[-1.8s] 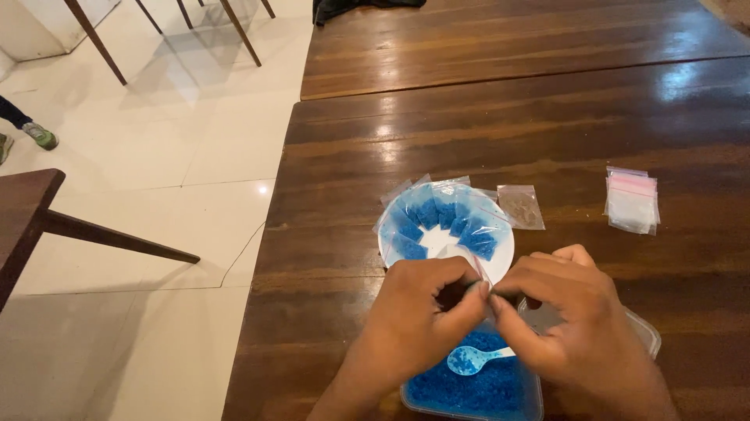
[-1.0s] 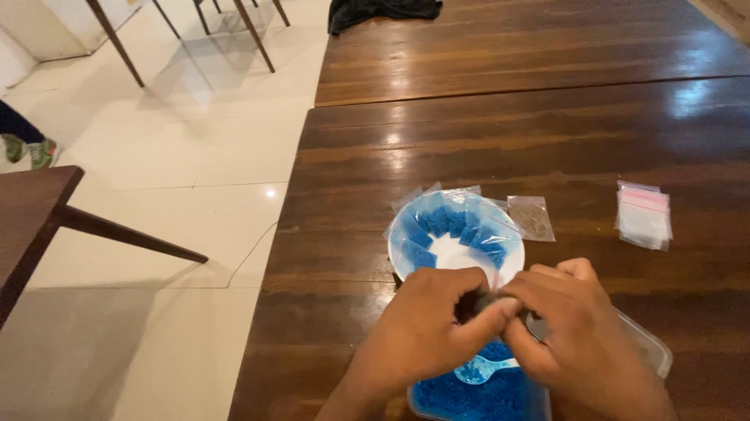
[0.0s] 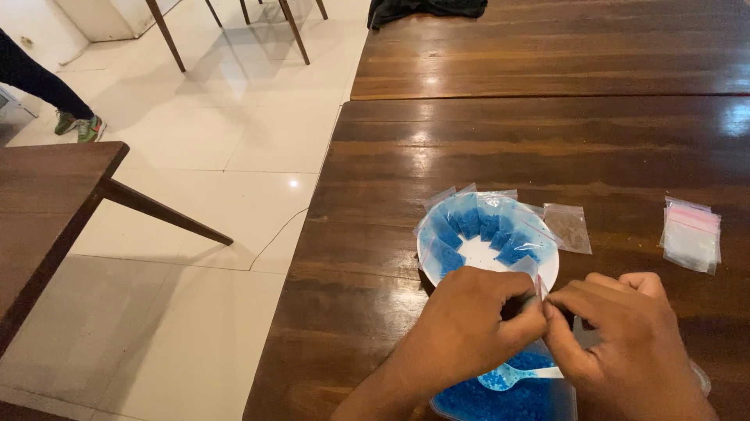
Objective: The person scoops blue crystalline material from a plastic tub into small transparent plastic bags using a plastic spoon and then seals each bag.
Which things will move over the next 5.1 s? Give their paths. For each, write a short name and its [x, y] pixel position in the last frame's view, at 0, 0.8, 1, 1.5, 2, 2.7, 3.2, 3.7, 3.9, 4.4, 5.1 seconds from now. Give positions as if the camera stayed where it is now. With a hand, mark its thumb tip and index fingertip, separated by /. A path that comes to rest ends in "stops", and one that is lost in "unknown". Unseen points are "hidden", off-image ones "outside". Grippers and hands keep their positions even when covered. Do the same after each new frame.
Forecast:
small clear zip bag with pink seal: [536, 284] [533, 288] [534, 294] [530, 306] [539, 310] [555, 319] [538, 309] [527, 296] [525, 297] [548, 319] [552, 284]
left hand: [538, 309]/[512, 326] [534, 310]/[503, 325] [521, 310]/[490, 324] [508, 324]/[484, 330] [512, 329]/[491, 337] [553, 368]/[552, 277] [548, 336]/[527, 279] [547, 331]/[527, 273] [540, 336]/[527, 276] [555, 351]/[538, 314] [533, 275]/[555, 267]
right hand: [549, 314]/[556, 334] [556, 309]/[554, 322] [552, 301]/[557, 321] [557, 315]/[565, 315] [570, 317]/[575, 328] [570, 311]/[574, 333] [554, 298]/[557, 296] [562, 336]/[528, 331] [557, 348]/[536, 327] [558, 405]/[520, 332] [536, 367]/[516, 298]

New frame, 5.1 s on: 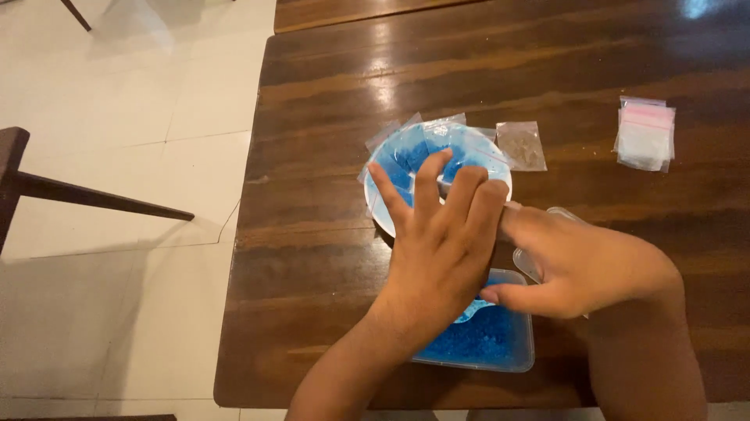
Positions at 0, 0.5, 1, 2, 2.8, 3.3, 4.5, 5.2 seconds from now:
small clear zip bag with pink seal: [498, 213] [496, 203] [507, 207] [472, 193] [440, 287] [442, 299] [395, 258] [398, 274]
white plastic spoon: [483, 303] [483, 303] [483, 303] [483, 303] [483, 303] [483, 303] [468, 277] [464, 294]
left hand: [474, 208]/[496, 195] [508, 266]/[489, 143] [462, 221]/[479, 191] [498, 242]/[526, 180] [472, 304]/[432, 271] [463, 315]/[441, 276] [416, 291]/[401, 233] [416, 314]/[406, 244]
right hand: [489, 299]/[467, 232] [500, 292]/[461, 191] [533, 303]/[472, 195] [503, 259]/[491, 249] [466, 352]/[425, 278] [469, 366]/[446, 277] [482, 257]/[475, 260] [477, 276]/[469, 279]

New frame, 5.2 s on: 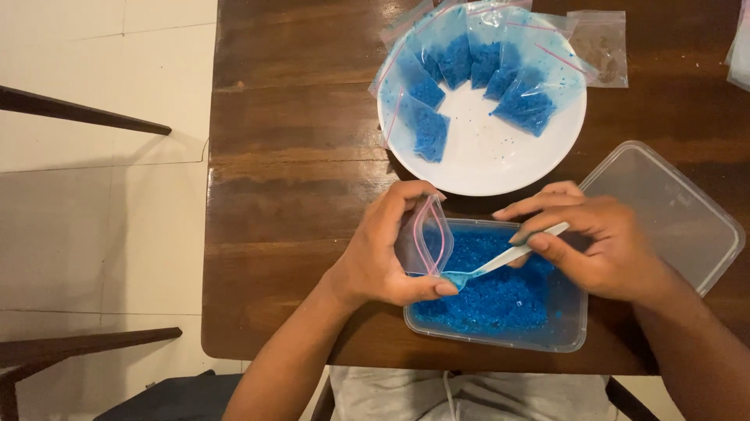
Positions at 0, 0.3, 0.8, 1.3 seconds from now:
small clear zip bag with pink seal: [425, 240] [436, 249] stops
white plastic spoon: [502, 258] [503, 259] [505, 260] [540, 236]
left hand: [451, 297]/[436, 196] [465, 316]/[445, 211] [472, 316]/[446, 229] [472, 312]/[441, 217]
right hand: [528, 242]/[513, 242] [526, 237]/[514, 255] [522, 236]/[516, 258] [581, 189]/[560, 200]

